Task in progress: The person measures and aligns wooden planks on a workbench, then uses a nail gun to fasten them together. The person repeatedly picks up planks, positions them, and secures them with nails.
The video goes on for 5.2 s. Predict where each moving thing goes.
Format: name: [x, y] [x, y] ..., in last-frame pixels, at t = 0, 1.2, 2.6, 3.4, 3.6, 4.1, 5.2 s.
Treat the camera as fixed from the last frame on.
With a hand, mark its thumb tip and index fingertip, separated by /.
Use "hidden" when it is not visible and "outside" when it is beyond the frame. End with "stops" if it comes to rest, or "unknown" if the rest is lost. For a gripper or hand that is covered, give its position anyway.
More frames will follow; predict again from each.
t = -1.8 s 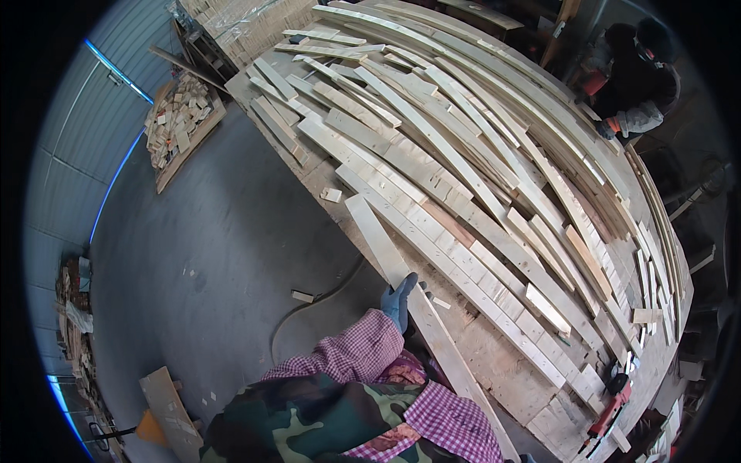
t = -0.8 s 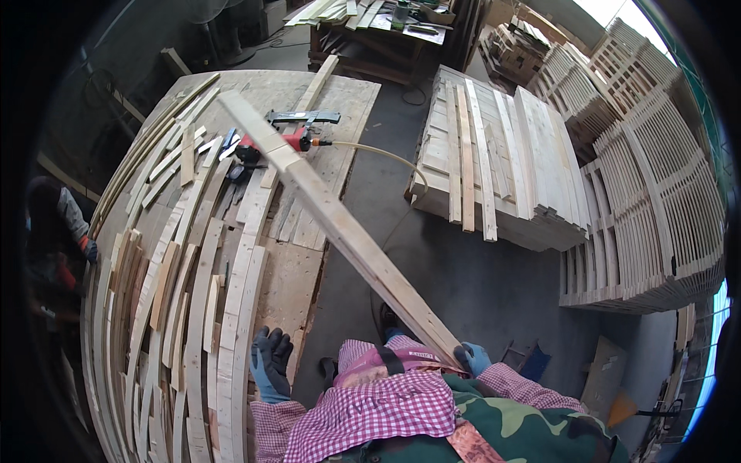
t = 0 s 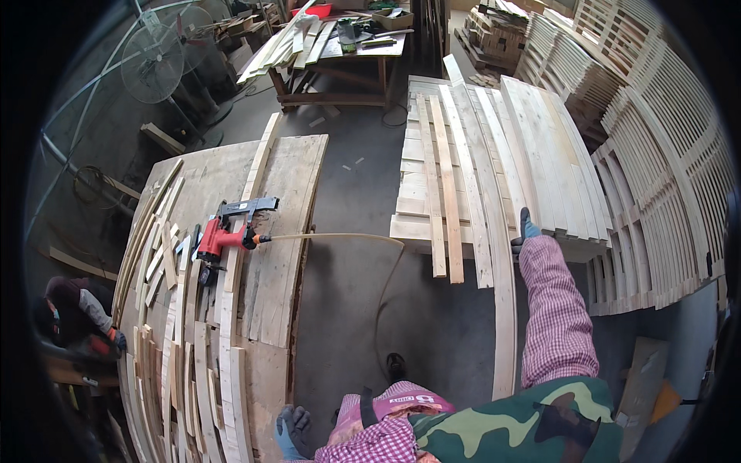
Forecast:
long pale nailed wooden plank: [492, 197] [441, 183] [431, 183] [446, 255] [442, 257] [446, 254] [475, 209]
left hand: [284, 413]/[289, 408] [299, 434]/[301, 433] [312, 425]/[312, 428] [440, 288]/[443, 303] [458, 294]/[450, 299] [450, 315]/[451, 317] [462, 249]/[448, 245]
right hand: [524, 207]/[518, 232] [459, 312]/[476, 299] [432, 282]/[424, 277] [441, 434]/[463, 421] [437, 435]/[463, 424] [421, 441]/[454, 434] [455, 362]/[493, 345]

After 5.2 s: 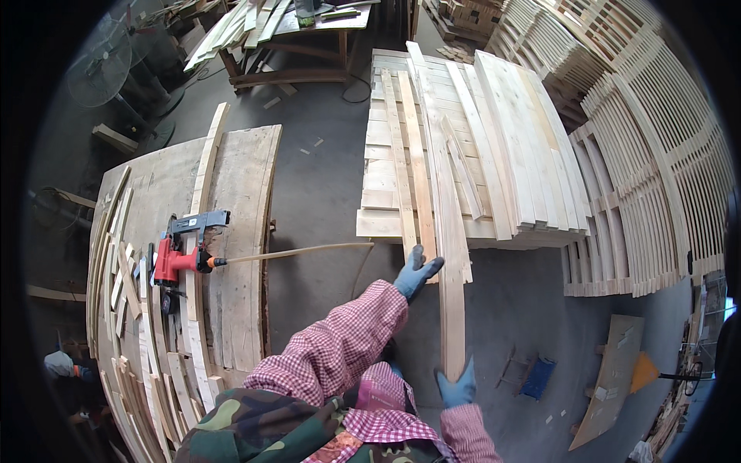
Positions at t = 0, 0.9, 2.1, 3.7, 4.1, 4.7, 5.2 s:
long pale nailed wooden plank: [448, 203] [460, 178] [453, 166] [432, 180] stops
left hand: [439, 260]/[421, 250] [313, 403]/[314, 404] [315, 447]/[314, 444] [319, 439]/[321, 439] [319, 446]/[321, 443] outside outside
right hand: [437, 374]/[474, 353] [456, 349]/[464, 334] [469, 304]/[487, 290] [411, 378]/[412, 370] [446, 350]/[448, 351] [358, 355]/[355, 352] [334, 365]/[331, 364]

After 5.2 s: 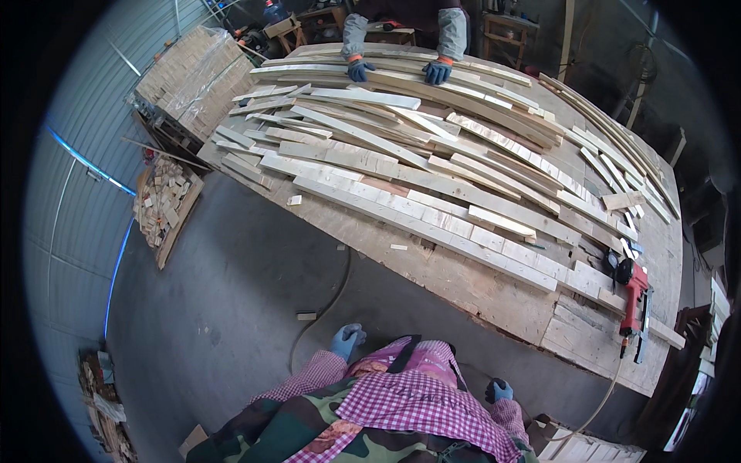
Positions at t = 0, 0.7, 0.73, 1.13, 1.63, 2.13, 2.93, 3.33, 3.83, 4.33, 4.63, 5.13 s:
left hand: [356, 333]/[356, 327] [413, 312]/[412, 311] [417, 314]/[415, 313] [484, 397]/[484, 392] [501, 413]/[502, 404] [498, 417]/[501, 409] [487, 419]/[489, 417] [481, 404]/[481, 406] [487, 419]/[489, 410] [482, 408]/[484, 405] [485, 400]/[480, 404] [489, 415]/[484, 409]
right hand: [492, 382]/[493, 378] [441, 459]/[438, 461] [440, 460]/[436, 462] outside outside [492, 455]/[483, 449] [499, 456]/outside outside [501, 456]/outside outside outside outside

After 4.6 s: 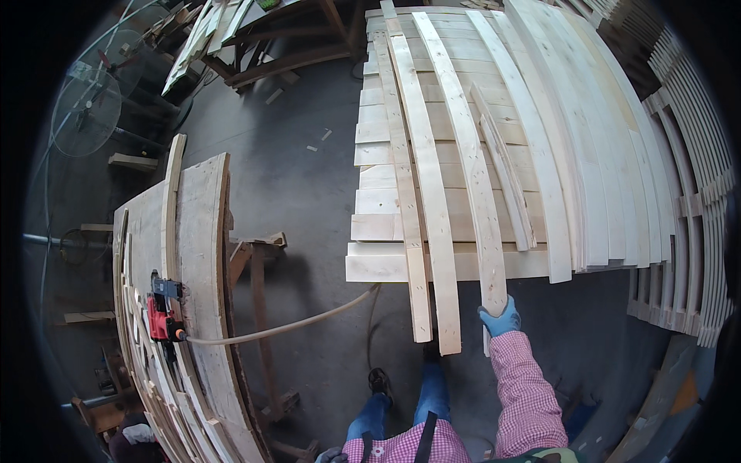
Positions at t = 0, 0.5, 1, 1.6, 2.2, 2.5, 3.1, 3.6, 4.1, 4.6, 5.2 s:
long knotty layered wooden plank: [472, 156] [449, 174] [469, 191] [460, 178] [396, 186] [405, 210] [406, 214] [415, 175] [415, 175] hidden hidden
left hand: [328, 455]/[339, 451] [339, 451]/[342, 445] [415, 372]/[411, 354] [459, 302]/[473, 318] [399, 226]/[401, 237] [403, 239]/[389, 222] [411, 254]/[393, 230] [324, 379]/[325, 375] outside outside outside
right hand: [479, 312]/[502, 294] [462, 346]/[468, 329] [499, 411]/[446, 413] outside/[465, 453] [413, 383]/[428, 377] [424, 364]/[433, 364] [441, 373]/[451, 367] [488, 383]/[497, 384] [485, 314]/[482, 313] [340, 401]/[338, 395] [329, 423]/[331, 422]

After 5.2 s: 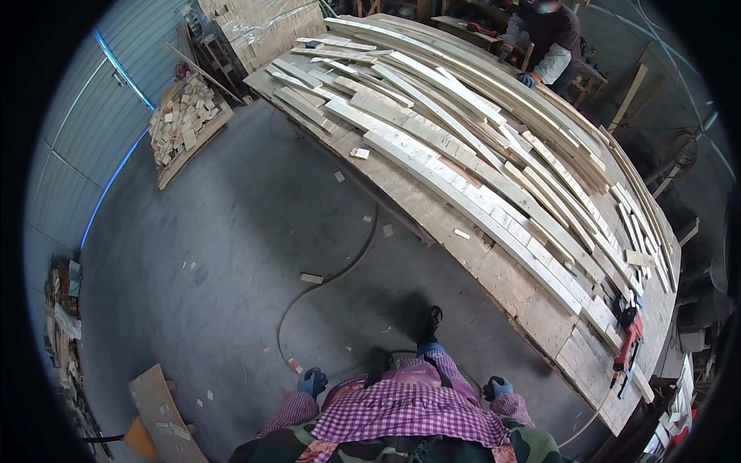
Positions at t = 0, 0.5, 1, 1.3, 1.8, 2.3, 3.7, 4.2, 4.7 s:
long rough-edged plywood strip: [486, 174] [486, 174] [486, 174] [486, 174] [486, 174] [486, 174] [415, 183] [422, 165] [400, 174]
left hand: [308, 369]/[308, 373] [358, 307]/[358, 306] [366, 253]/[365, 258] [358, 229]/[358, 229] [398, 181]/[391, 181] [398, 166]/[394, 171] [423, 184]/[413, 163] [424, 175]/[412, 156] [419, 145]/[427, 155]
right hand: [493, 380]/[490, 379] [516, 298]/[525, 283] [507, 266]/[525, 238] [505, 264]/[522, 234] unknown

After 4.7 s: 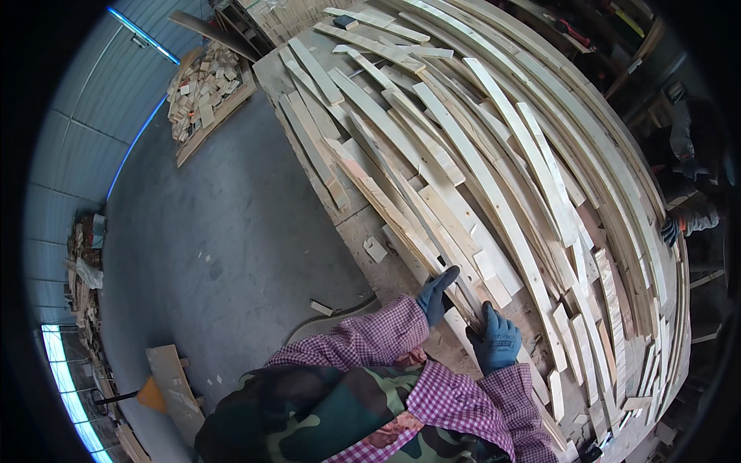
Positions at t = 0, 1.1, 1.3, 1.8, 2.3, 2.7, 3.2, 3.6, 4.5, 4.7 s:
long rough-edged plywood strip: [423, 252] [423, 292] [417, 284] [395, 281] [385, 281] stops
long tan plywood strip: [426, 220] [517, 226] [463, 248] [435, 304] [419, 291] [422, 292] [427, 301] [425, 297] [410, 280] [412, 279]
wide whitish plywood strip: [417, 156] [417, 156] [417, 156] [417, 156] [434, 186] [429, 198] stops
short wooden slat: [452, 223] [452, 223] [452, 223] [452, 223] [452, 223] [452, 223] [452, 223] [465, 240] [465, 248] [467, 249]
left hand: [448, 268]/[458, 270] [421, 265]/[436, 275] [411, 262]/[437, 269] [419, 273]/[422, 270] [419, 277]/[421, 274] stops
right hand: [470, 332]/[490, 304] [540, 385]/[562, 361] [521, 395]/[539, 370] [499, 359]/[515, 333] [480, 300]/[507, 264] [494, 289]/[507, 274] [487, 309]/[505, 288] [487, 297]/[494, 293] [478, 318]/[495, 301] [482, 317]/[491, 307]

